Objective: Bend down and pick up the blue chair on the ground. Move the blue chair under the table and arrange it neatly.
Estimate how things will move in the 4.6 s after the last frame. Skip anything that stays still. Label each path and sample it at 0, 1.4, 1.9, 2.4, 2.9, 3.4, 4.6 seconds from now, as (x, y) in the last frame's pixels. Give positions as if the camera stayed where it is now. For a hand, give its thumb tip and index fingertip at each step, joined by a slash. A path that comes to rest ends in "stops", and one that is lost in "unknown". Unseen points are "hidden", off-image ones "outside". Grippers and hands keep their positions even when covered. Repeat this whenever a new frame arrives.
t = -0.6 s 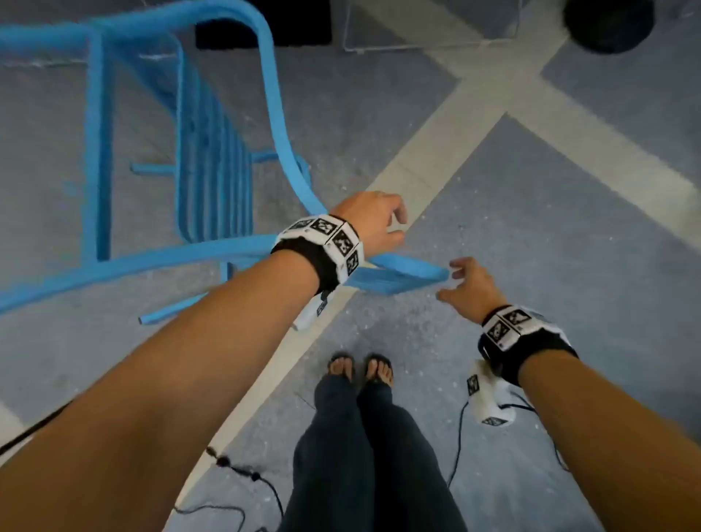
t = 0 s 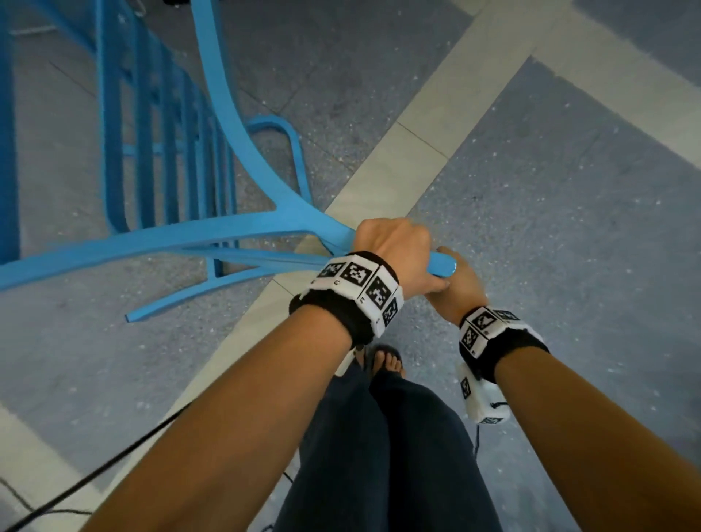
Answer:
blue slatted chair: (181, 176) outside outside outside outside outside outside

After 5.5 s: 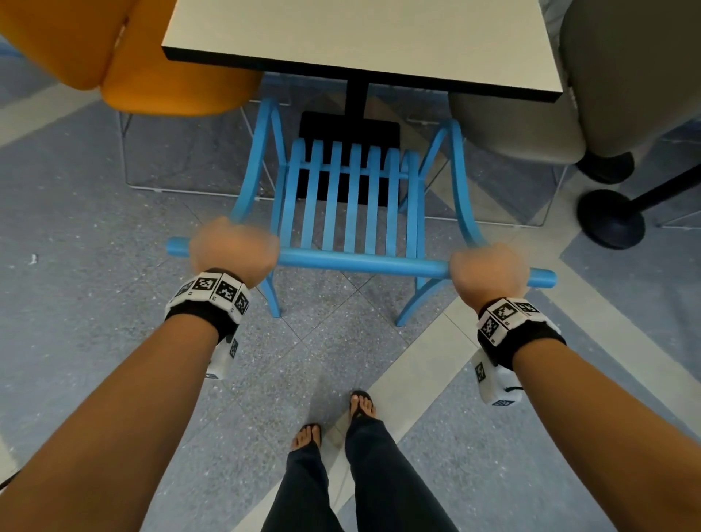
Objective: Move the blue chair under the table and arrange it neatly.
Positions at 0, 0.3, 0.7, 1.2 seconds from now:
left hand: (265, 233)/(255, 255) (265, 234)/(253, 261) (260, 247)/(250, 277) (255, 237)/(246, 265)

